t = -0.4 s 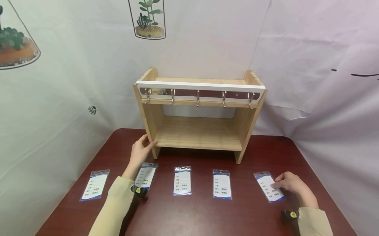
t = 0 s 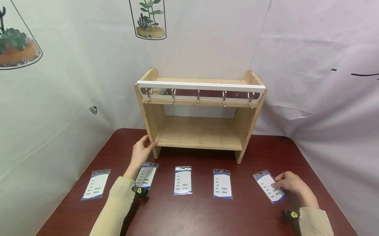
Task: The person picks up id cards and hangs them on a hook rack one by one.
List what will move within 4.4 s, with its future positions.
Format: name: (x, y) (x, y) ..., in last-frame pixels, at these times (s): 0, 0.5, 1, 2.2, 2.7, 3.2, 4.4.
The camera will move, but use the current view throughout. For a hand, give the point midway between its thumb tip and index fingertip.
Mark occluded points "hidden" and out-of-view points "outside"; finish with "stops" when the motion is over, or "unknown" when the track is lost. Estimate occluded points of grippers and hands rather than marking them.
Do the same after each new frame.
blue and white ID card: (269, 187) (269, 187) (268, 185) (265, 161) (261, 147) (263, 131) (249, 126)
right hand: (275, 186) (275, 186) (274, 183) (272, 161) (271, 147) (272, 131) (257, 122)

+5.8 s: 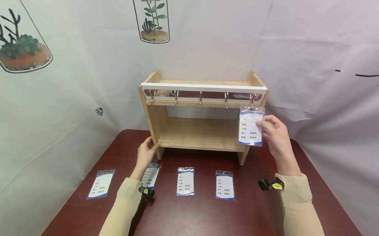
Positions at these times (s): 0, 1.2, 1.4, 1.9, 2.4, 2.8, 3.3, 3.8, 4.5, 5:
right hand: (258, 122) (256, 124) (256, 127) (255, 130) (253, 134) (252, 140) (250, 147) (244, 154) (237, 162) (233, 170)

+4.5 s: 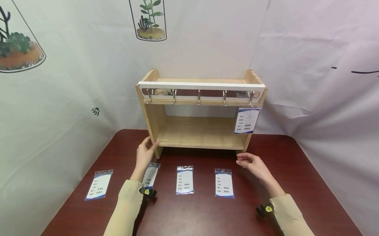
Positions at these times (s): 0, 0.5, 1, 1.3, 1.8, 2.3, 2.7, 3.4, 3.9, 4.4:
blue and white ID card: (224, 184) (224, 184) (224, 184) (224, 184) (224, 184) (224, 183) (224, 184) (225, 182) (224, 180) (223, 175)
right hand: (236, 160) (232, 168) (229, 172) (228, 174) (228, 176) (229, 177) (229, 178) (229, 177) (227, 173) (226, 165)

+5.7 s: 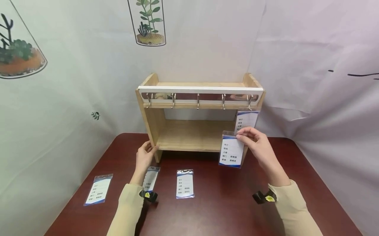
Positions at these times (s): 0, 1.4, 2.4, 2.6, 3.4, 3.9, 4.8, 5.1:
blue and white ID card: (232, 149) (225, 126) (224, 126) (224, 127) (223, 127) (223, 127) (222, 125) (221, 124)
right hand: (236, 136) (228, 108) (226, 107) stops

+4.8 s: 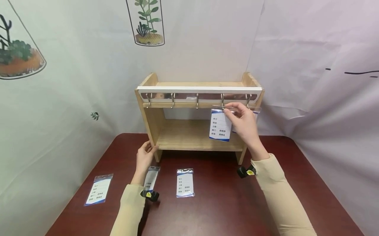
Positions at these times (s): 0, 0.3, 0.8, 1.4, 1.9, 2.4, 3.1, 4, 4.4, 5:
right hand: (223, 107) (224, 108) (223, 106) (225, 112) (229, 115) (230, 120) (232, 135) (212, 150) (203, 154) (196, 158)

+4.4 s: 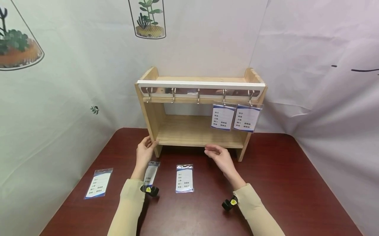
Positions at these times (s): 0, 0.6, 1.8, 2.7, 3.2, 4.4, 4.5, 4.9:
right hand: (204, 150) (196, 155) (186, 167) (185, 172) stops

